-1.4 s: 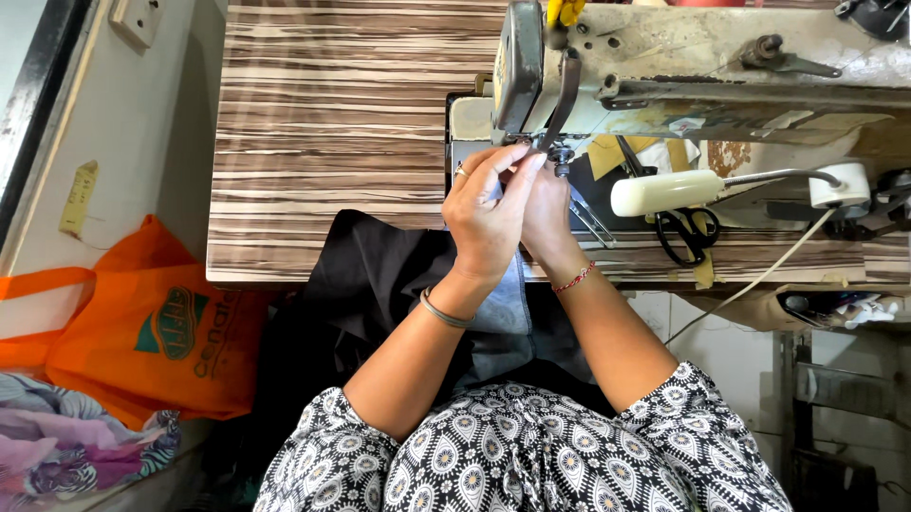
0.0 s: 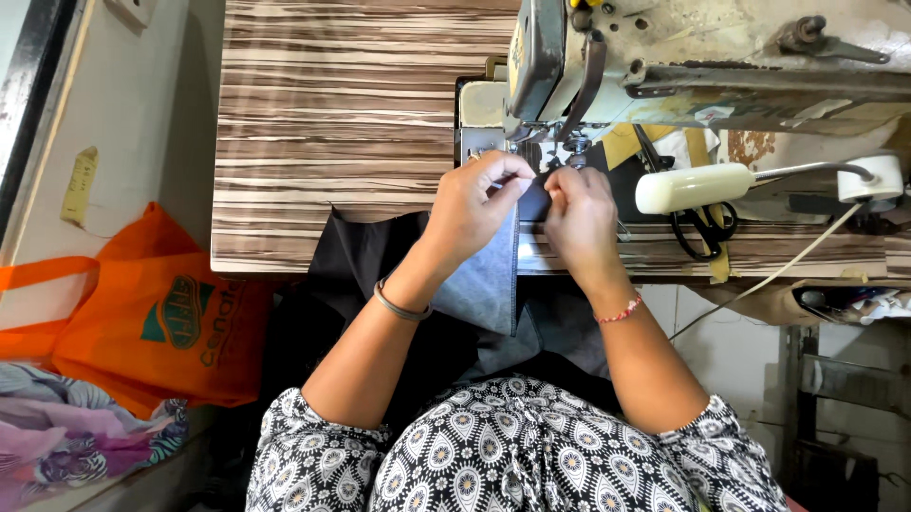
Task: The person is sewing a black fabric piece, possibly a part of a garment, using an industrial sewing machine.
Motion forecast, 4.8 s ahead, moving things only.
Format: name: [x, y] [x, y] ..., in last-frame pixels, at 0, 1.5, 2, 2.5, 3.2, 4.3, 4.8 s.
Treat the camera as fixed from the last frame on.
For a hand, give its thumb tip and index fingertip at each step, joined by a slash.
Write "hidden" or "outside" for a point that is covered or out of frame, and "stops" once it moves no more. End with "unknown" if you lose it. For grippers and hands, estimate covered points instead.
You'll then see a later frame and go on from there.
black fabric piece with grey interfacing: [434, 299] [452, 304] [455, 304] [455, 303] [451, 295] stops
left hand: [522, 177]/[527, 172] [511, 222]/[506, 188] [512, 229]/[509, 195] [514, 240]/[513, 202] [506, 236]/[509, 205] [512, 224]/[523, 191] [509, 220]/[520, 186]
right hand: [556, 189]/[551, 190] [513, 255]/[529, 227] [519, 261]/[519, 225] [515, 263]/[511, 226] [530, 202]/[512, 194] [632, 201]/[624, 206] unknown

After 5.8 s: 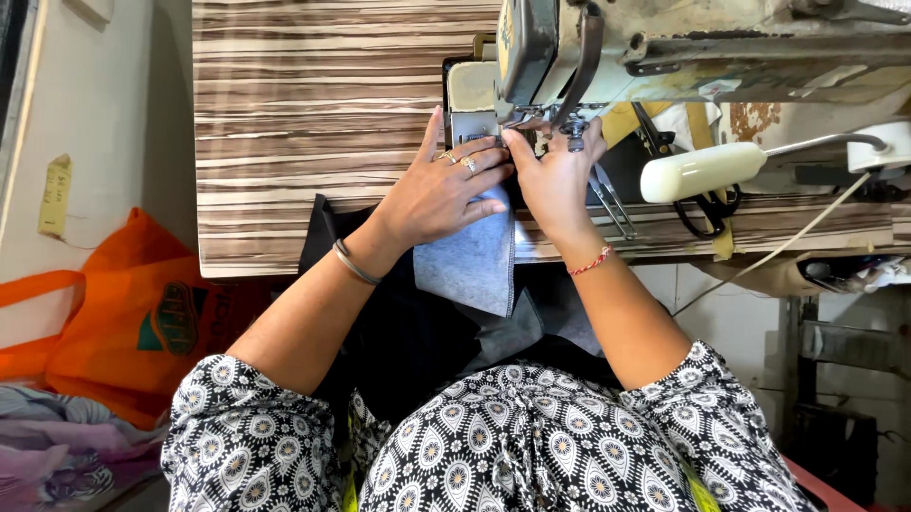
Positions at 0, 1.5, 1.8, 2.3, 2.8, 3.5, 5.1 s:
left hand: [508, 209]/[509, 169] [513, 222]/[510, 168] [513, 224]/[510, 166] [514, 223]/[509, 170] [511, 221]/[506, 171] [511, 230]/[512, 166] [506, 223]/[511, 177]
right hand: [509, 136]/[536, 121] [529, 142]/[522, 135] [551, 140]/[537, 141] [594, 175]/[595, 165] [504, 134]/[525, 128] [531, 153]/[538, 134] unknown

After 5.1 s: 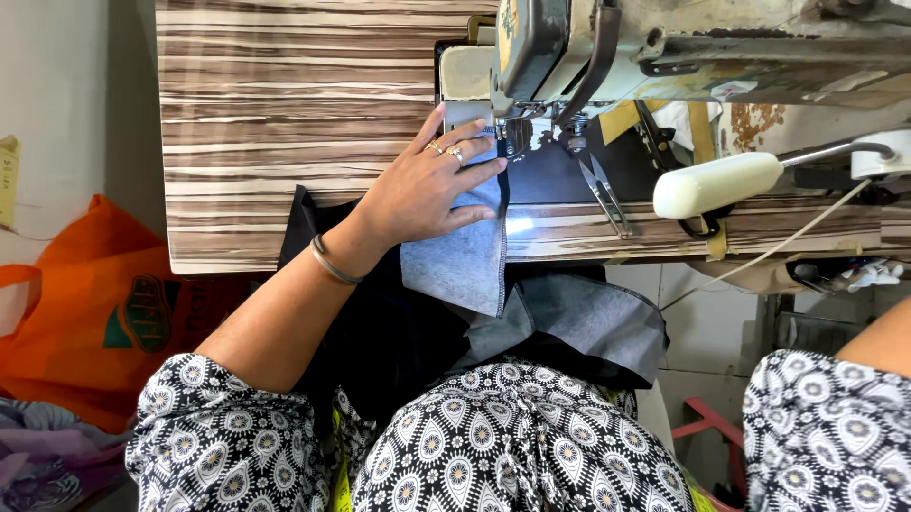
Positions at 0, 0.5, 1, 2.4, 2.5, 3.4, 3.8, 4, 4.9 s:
metal thread snips: [604, 193] [604, 193] [604, 193] [604, 193] [604, 193] [604, 193] [604, 193] [592, 190] [637, 161]
left hand: [498, 215]/[504, 166] [496, 215]/[502, 167] [499, 212]/[507, 159] [503, 209]/[509, 157] [502, 209]/[510, 157] [502, 207]/[510, 158] [505, 202]/[510, 151] [504, 203]/[510, 149] [495, 218]/[504, 176]

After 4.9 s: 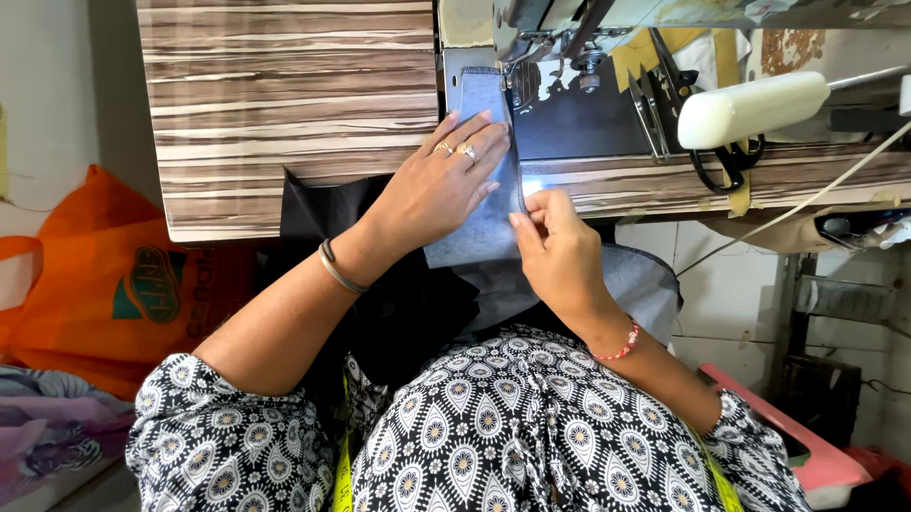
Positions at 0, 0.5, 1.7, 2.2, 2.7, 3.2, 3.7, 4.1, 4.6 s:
black fabric piece with grey interfacing: [434, 263] [437, 270] [436, 256] [432, 237] [423, 228] [418, 228] [414, 224] [409, 214] [401, 193]
left hand: [497, 185]/[506, 140] [498, 207]/[510, 165] [504, 233]/[510, 167] [502, 194]/[514, 123] [502, 188]/[506, 129] [506, 213]/[519, 168] [503, 247]/[517, 191] [504, 236]/[511, 175] [501, 197]/[512, 143]
right hand: [513, 217]/[527, 205] [521, 258]/[519, 226] [530, 125]/[511, 108] [538, 124]/[513, 101] [524, 222]/[530, 195] [520, 235]/[514, 211] [526, 186]/[525, 175] [533, 115]/[513, 105] [539, 118]/[514, 99]

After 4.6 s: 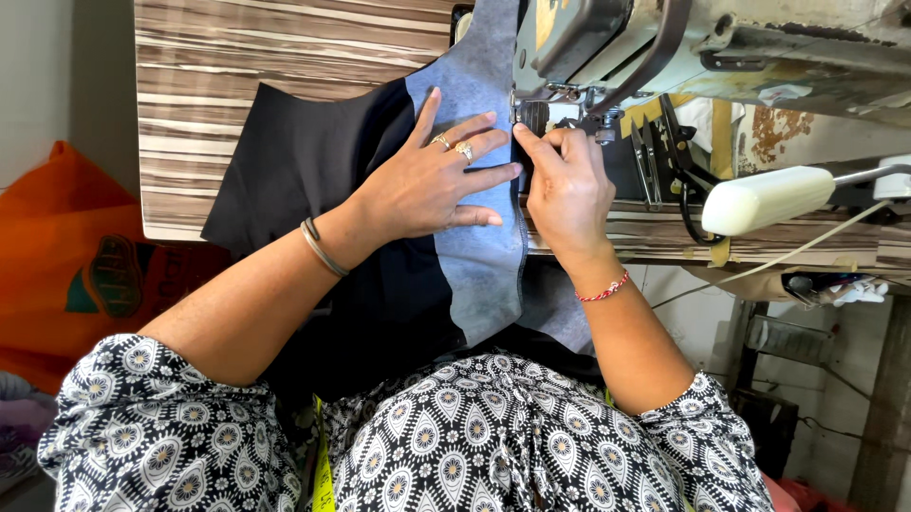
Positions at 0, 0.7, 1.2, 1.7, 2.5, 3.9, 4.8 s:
black fabric piece with grey interfacing: [399, 206] [396, 194] [398, 200] [400, 198] [390, 178] [390, 174] [388, 161]
left hand: [500, 223]/[514, 170] [496, 186]/[520, 135] [499, 239]/[514, 193] [505, 256]/[522, 203] [501, 248]/[512, 182] [492, 251]/[511, 209] [495, 259]/[517, 211]
right hand: [543, 149]/[521, 128] [515, 235]/[528, 206] [519, 257]/[516, 230] [517, 259]/[515, 236] [540, 151]/[521, 133] [515, 269]/[514, 237] [544, 147]/[524, 133]

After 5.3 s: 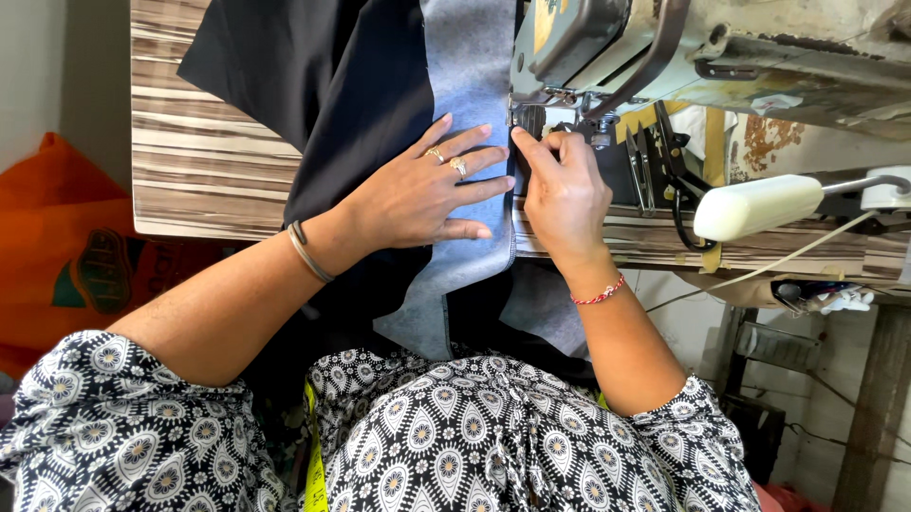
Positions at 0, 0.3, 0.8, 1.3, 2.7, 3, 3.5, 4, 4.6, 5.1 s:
black fabric piece with grey interfacing: [384, 149] [385, 142] [390, 146] [393, 159] [391, 155] [390, 151] [392, 144] [401, 147] [403, 159] [401, 161]
left hand: [490, 237]/[512, 184] [491, 213]/[511, 164] [485, 207]/[515, 144] [487, 247]/[507, 203] [490, 271]/[509, 220] [490, 259]/[510, 204] [491, 227]/[511, 174] [490, 200]/[518, 152] [495, 259]/[508, 211] [498, 272]/[515, 215]
right hand: [539, 152]/[517, 136] [542, 154]/[519, 136] [499, 251]/[520, 212] [509, 281]/[509, 247] [536, 161]/[523, 145] [537, 154]/[517, 136] [537, 154]/[517, 137] [526, 196]/[538, 172] [512, 250]/[512, 227] [515, 234]/[519, 231]

